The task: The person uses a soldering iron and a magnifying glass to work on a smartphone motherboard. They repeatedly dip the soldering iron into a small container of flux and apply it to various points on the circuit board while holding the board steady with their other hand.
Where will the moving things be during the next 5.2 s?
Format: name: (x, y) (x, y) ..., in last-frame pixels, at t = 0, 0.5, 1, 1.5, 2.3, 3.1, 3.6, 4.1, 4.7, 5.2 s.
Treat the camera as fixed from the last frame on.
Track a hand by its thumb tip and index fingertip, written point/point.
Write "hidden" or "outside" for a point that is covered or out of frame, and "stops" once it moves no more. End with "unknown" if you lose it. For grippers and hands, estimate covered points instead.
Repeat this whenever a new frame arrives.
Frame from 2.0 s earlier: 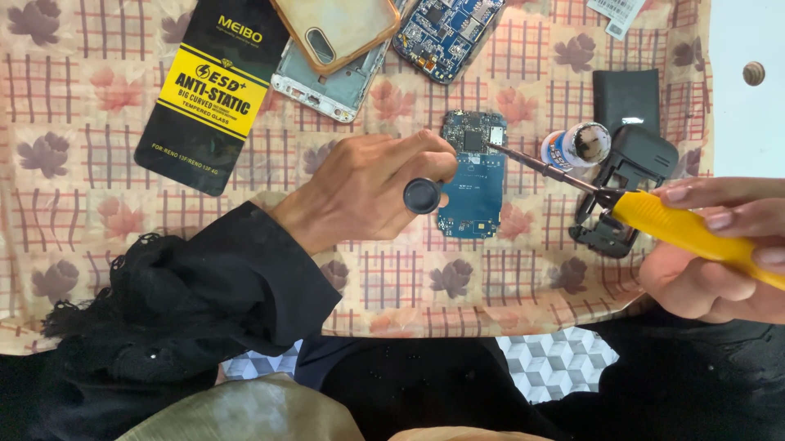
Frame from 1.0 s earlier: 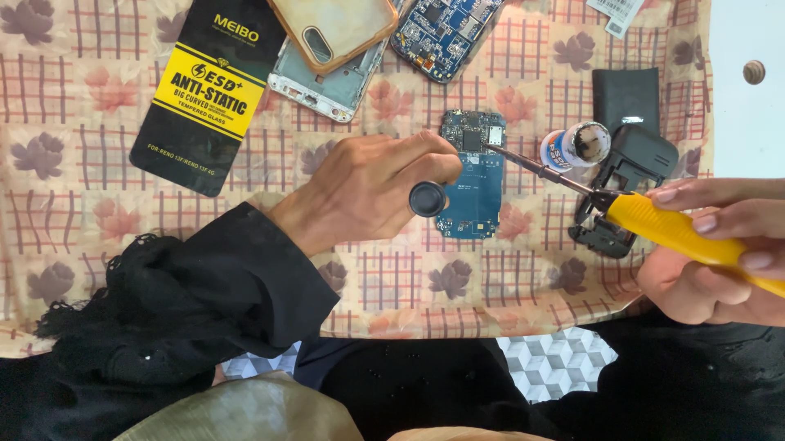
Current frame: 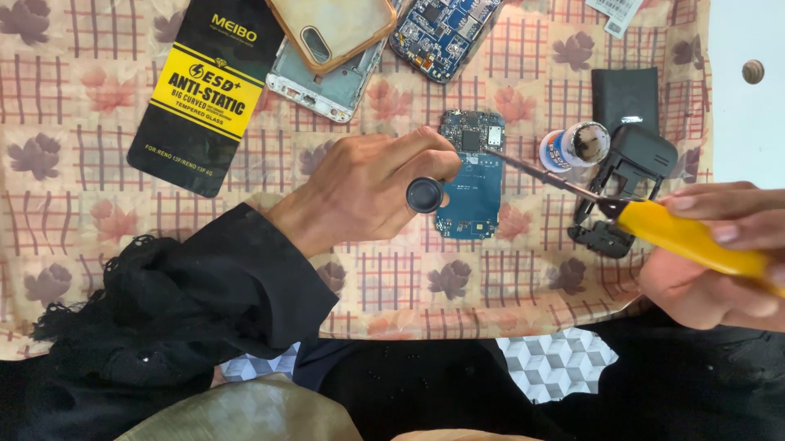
yellow-handled soldering iron: (643, 219) (643, 216) (632, 215) (635, 213) (629, 215) (630, 216) (645, 221) (645, 222) (638, 221) (628, 226)
right hand: (701, 264)/(744, 238) (740, 281)/(750, 246) (723, 275)/(744, 244) (730, 279)/(753, 245) (723, 283)/(739, 246) (723, 284)/(738, 245) (741, 292)/(749, 253) (744, 288)/(754, 250) (739, 299)/(749, 257) (709, 297)/(718, 256)

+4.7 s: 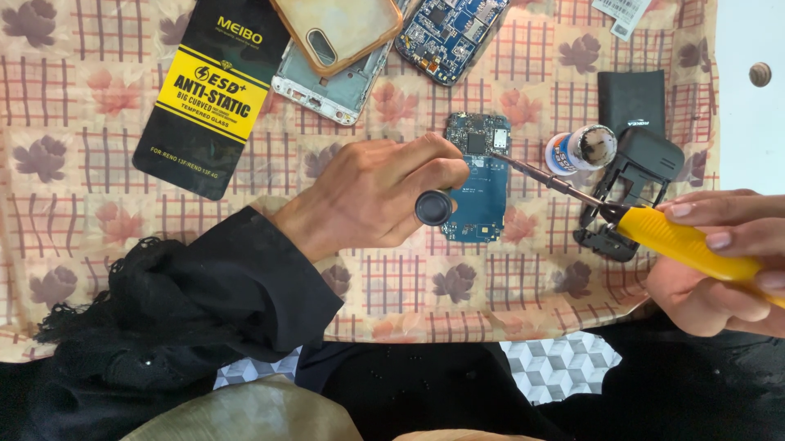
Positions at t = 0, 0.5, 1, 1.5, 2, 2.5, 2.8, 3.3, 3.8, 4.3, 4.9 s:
yellow-handled soldering iron: (642, 224) (632, 229) (776, 220) (783, 224) (697, 196) (774, 220) outside (685, 220) (642, 208) (644, 214) (641, 215)
right hand: (742, 302)/(753, 261) (712, 301)/(721, 259) (763, 292)/(746, 250) (769, 295)/(758, 244) (752, 263)/(747, 214) (758, 283)/(777, 234) (759, 281)/outside (736, 278)/(774, 236) (717, 267)/(772, 223) (699, 253)/(744, 225) (714, 271)/(758, 241)

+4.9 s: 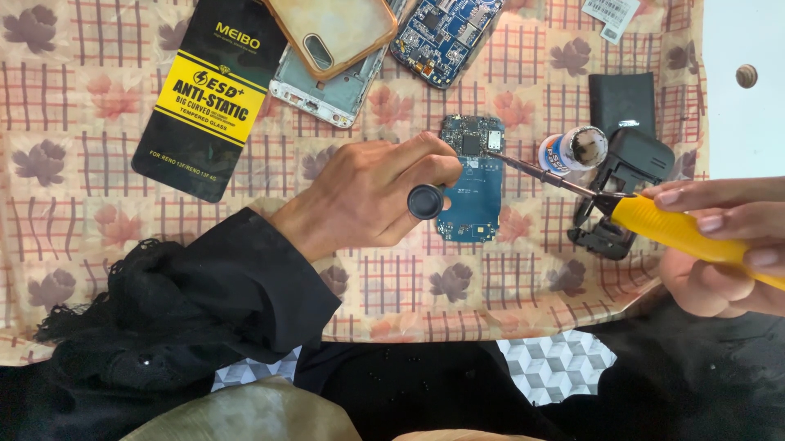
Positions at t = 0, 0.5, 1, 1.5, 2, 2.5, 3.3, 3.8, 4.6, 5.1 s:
yellow-handled soldering iron: (635, 214) (636, 215) (633, 217) (646, 217) (636, 221) (627, 232) (634, 227) (633, 227) (632, 227) (641, 224)
right hand: (709, 268)/(751, 238) (721, 281)/(757, 237) (683, 258)/(735, 238) (716, 272)/(752, 247) (688, 264)/(740, 243) (686, 281)/(718, 259) (692, 279)/(713, 251) (719, 268)/(724, 244) (737, 312)/(738, 259) (697, 271)/(677, 248)

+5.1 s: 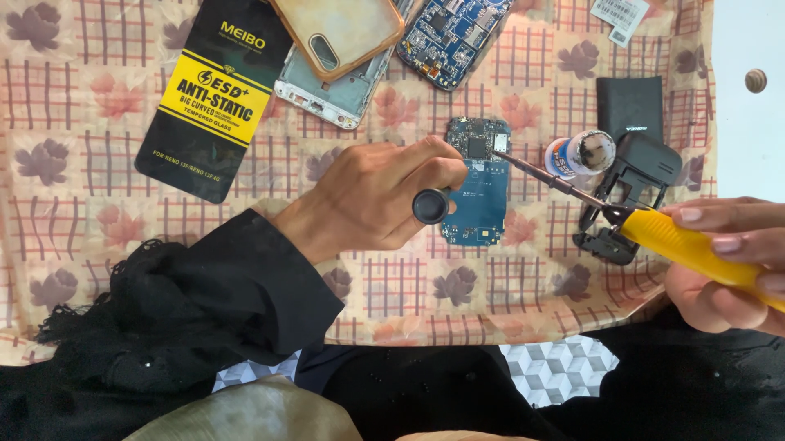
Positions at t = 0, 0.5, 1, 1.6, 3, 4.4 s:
right hand: (702, 276)/(682, 253) (682, 272)/(677, 255) (698, 286)/(695, 271) (675, 272)/(684, 237) (687, 300)/(683, 270) (701, 250)/(712, 244)

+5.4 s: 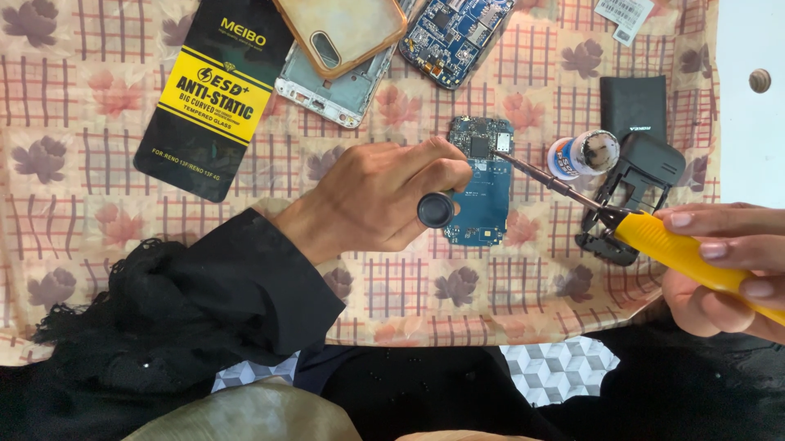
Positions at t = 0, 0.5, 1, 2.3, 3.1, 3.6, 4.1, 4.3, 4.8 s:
yellow-handled soldering iron: (639, 232) (650, 229) (641, 230) (645, 222) (639, 217) (637, 218) (633, 223) (634, 221) (643, 215)
right hand: (723, 265)/(725, 258) (689, 257)/(698, 239) (677, 285)/(723, 260) (702, 282)/(761, 257) (699, 274)/(761, 243) (704, 273)/(754, 251) (679, 261)/(734, 248) (677, 267)/(731, 250) (712, 275)/(748, 246)

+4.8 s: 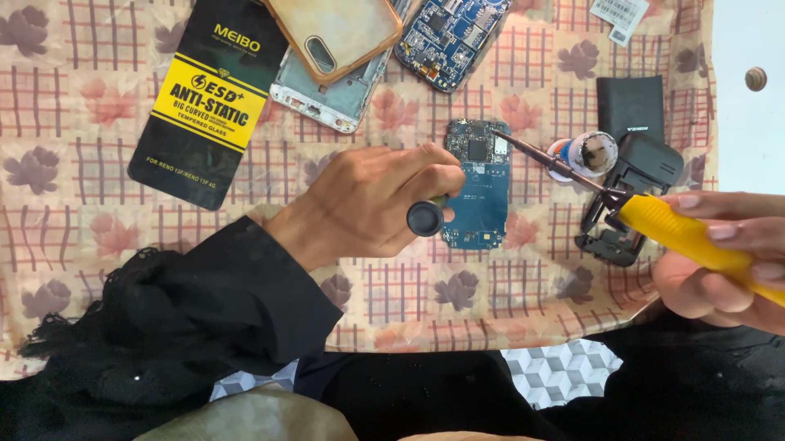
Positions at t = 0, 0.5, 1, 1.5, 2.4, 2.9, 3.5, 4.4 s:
right hand: (712, 273)/(748, 244) (712, 269)/(750, 244) (691, 266)/(751, 250) (707, 273)/(762, 255) (729, 294)/(748, 271) (725, 283)/(759, 263) (733, 287)/(763, 259) (708, 291)/(745, 286)

